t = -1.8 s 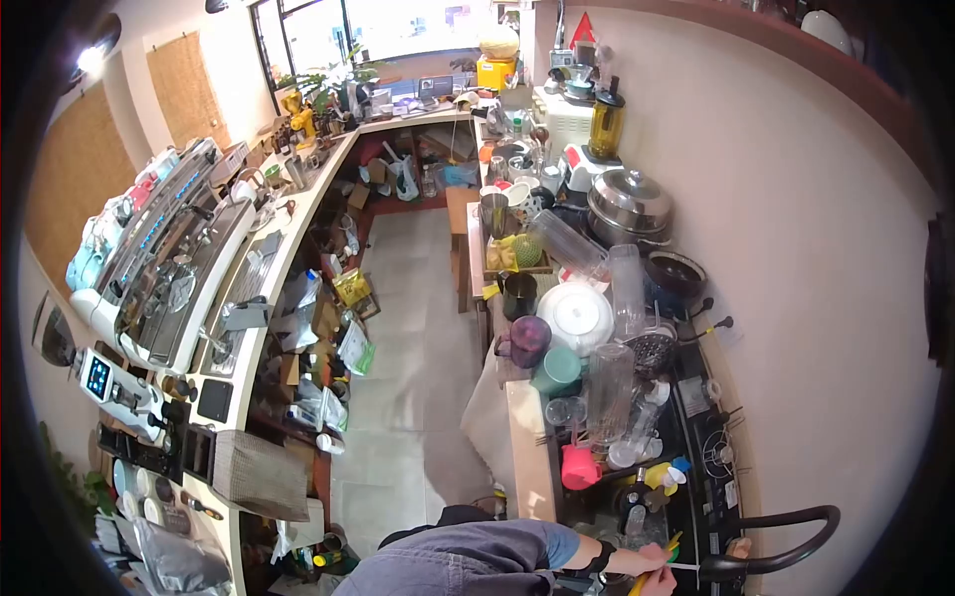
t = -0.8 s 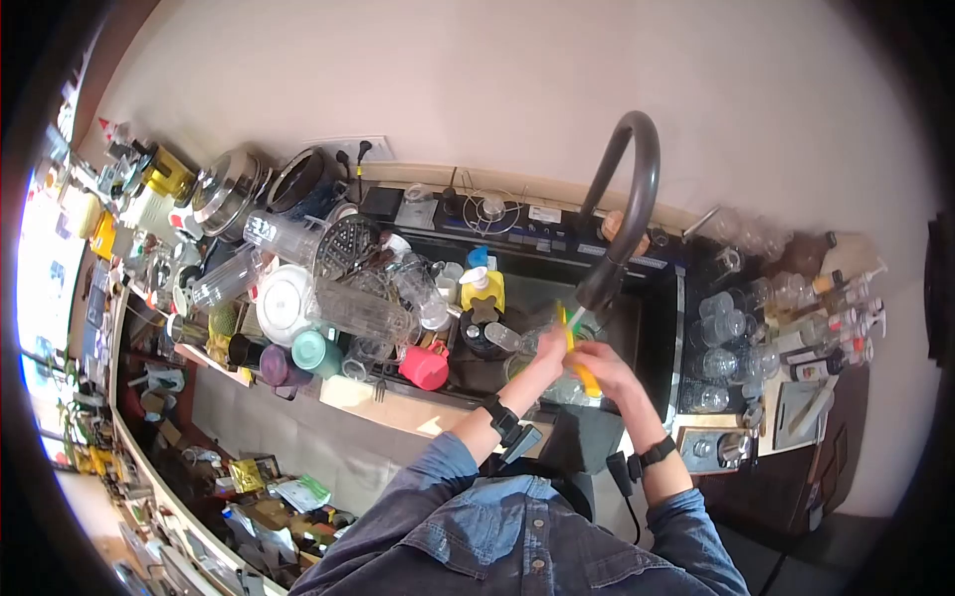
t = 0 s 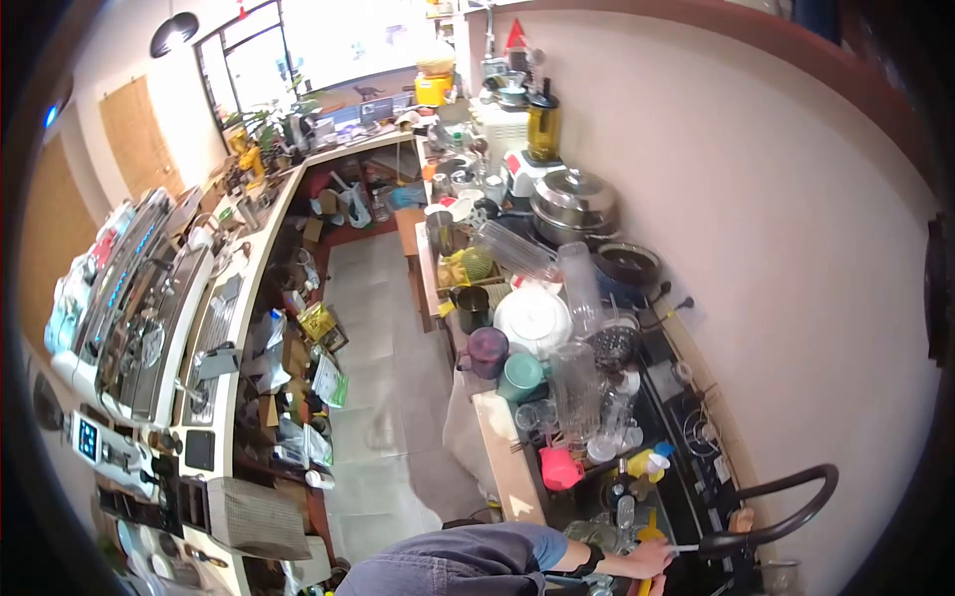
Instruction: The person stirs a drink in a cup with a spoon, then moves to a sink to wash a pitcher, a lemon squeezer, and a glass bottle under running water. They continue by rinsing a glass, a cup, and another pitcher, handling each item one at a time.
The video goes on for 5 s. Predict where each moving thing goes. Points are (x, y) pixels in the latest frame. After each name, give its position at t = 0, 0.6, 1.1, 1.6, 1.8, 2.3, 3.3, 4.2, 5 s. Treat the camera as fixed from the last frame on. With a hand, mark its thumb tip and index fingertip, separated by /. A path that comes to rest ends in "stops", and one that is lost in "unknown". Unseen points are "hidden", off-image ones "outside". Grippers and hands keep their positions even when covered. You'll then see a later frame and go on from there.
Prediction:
yellow lemon squeezer: (651, 548) hidden hidden (640, 583) (632, 581) (649, 564) (630, 578) outside outside
tall ribbed glass bottle: (603, 568) (603, 568) (603, 568) (603, 568) (603, 568) (603, 568) hidden (608, 572) (644, 565)
left hand: (667, 558)/(667, 554) (674, 560)/(671, 555) (670, 557)/(664, 557) (673, 546)/(673, 554) (662, 546)/(659, 555) (663, 544)/(661, 552) (671, 545)/(663, 545) (601, 563)/(626, 548) (657, 555)/(670, 533)
right hand: (663, 589)/(659, 572) (662, 561)/(656, 550) (657, 561)/(654, 550) (647, 586)/(652, 571) (641, 588)/(644, 576) (651, 585)/(658, 580) (640, 575)/(623, 577) outside outside

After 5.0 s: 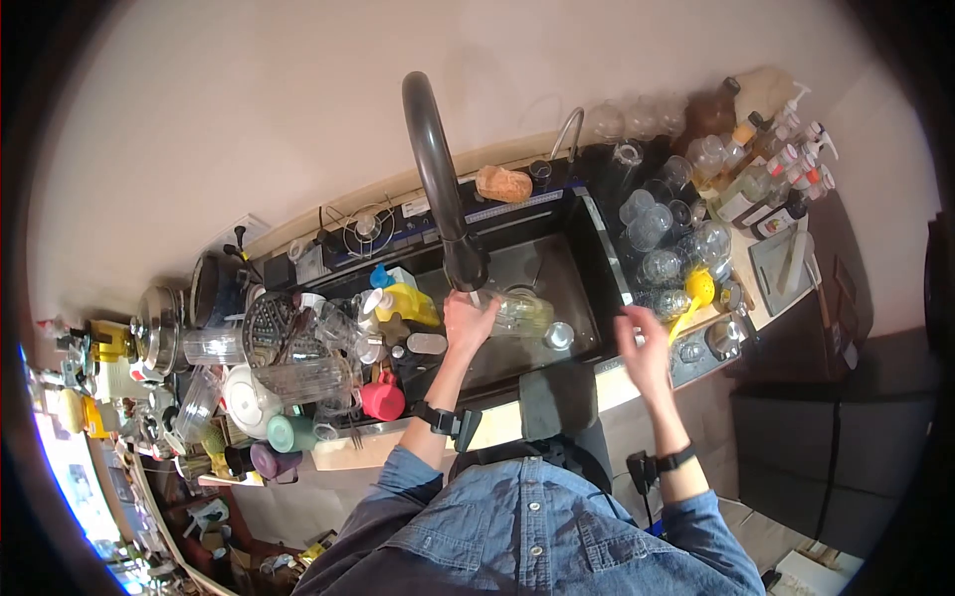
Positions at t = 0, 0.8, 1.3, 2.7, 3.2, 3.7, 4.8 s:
tall ribbed glass bottle: (510, 314) (559, 297) (560, 292) (495, 315) (475, 318) (490, 323) (503, 317)
left hand: (497, 302)/(474, 282) (503, 306)/(517, 301) (519, 310)/(525, 302) (501, 300)/(493, 303) (461, 299)/(453, 283) (509, 319)/(479, 284) (482, 292)/(496, 288)
right hand: (627, 321)/(631, 308) (561, 283)/(610, 255) (550, 292)/(598, 249) (511, 303)/(514, 287) (447, 280)/(460, 300) (457, 280)/(484, 289) (486, 315)/(504, 320)

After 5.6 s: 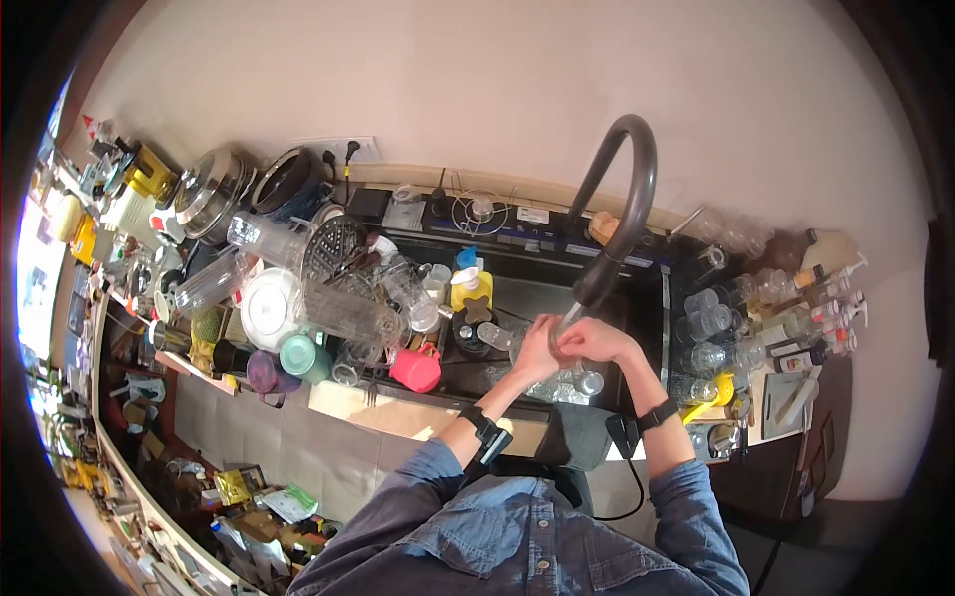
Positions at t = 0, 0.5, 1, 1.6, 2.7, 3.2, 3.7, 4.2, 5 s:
right hand: (566, 347)/(566, 349) (553, 324)/(554, 329) (558, 318)/(561, 323) (562, 325)/(567, 331) (560, 326)/(562, 330) (556, 318)/(559, 327) (570, 318)/(573, 318) (570, 328)/(571, 324) (558, 341)/(560, 338)

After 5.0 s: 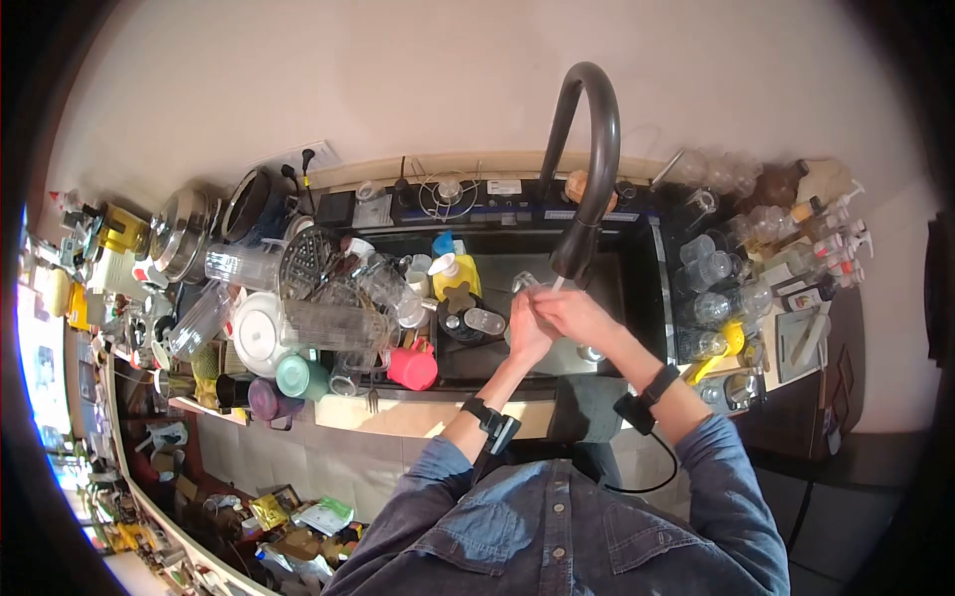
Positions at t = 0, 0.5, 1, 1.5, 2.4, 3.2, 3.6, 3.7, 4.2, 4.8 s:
tall ribbed glass bottle: (533, 320) (535, 321) (549, 302) (535, 315) (538, 361) (556, 355) stops
clear glass pitcher with handle: (527, 286) (527, 286) (527, 286) (527, 286) (527, 286) (538, 287) (545, 296) (534, 293) (526, 289) (520, 291)
small shiny metal cup: (591, 352) (591, 352) (591, 352) (591, 352) (591, 352) (591, 352) (588, 344) (589, 346) (592, 354) (561, 312)
left hand: (564, 320)/(541, 290) (564, 327)/(543, 293) (560, 315)/(552, 285) (569, 327)/(535, 289) (551, 364)/(523, 321) (548, 317)/(527, 292) (557, 324)/(524, 285) (553, 321)/(515, 284) (544, 311)/(496, 284) (536, 297)/(563, 304)
right hand: (548, 317)/(550, 313) (565, 309)/(568, 308) (550, 322)/(562, 323) (556, 272)/(562, 291) (555, 319)/(560, 324) (529, 314)/(533, 312) (587, 351)/(588, 326) (587, 366)/(587, 333) (599, 346)/(597, 339) (576, 305)/(577, 311)

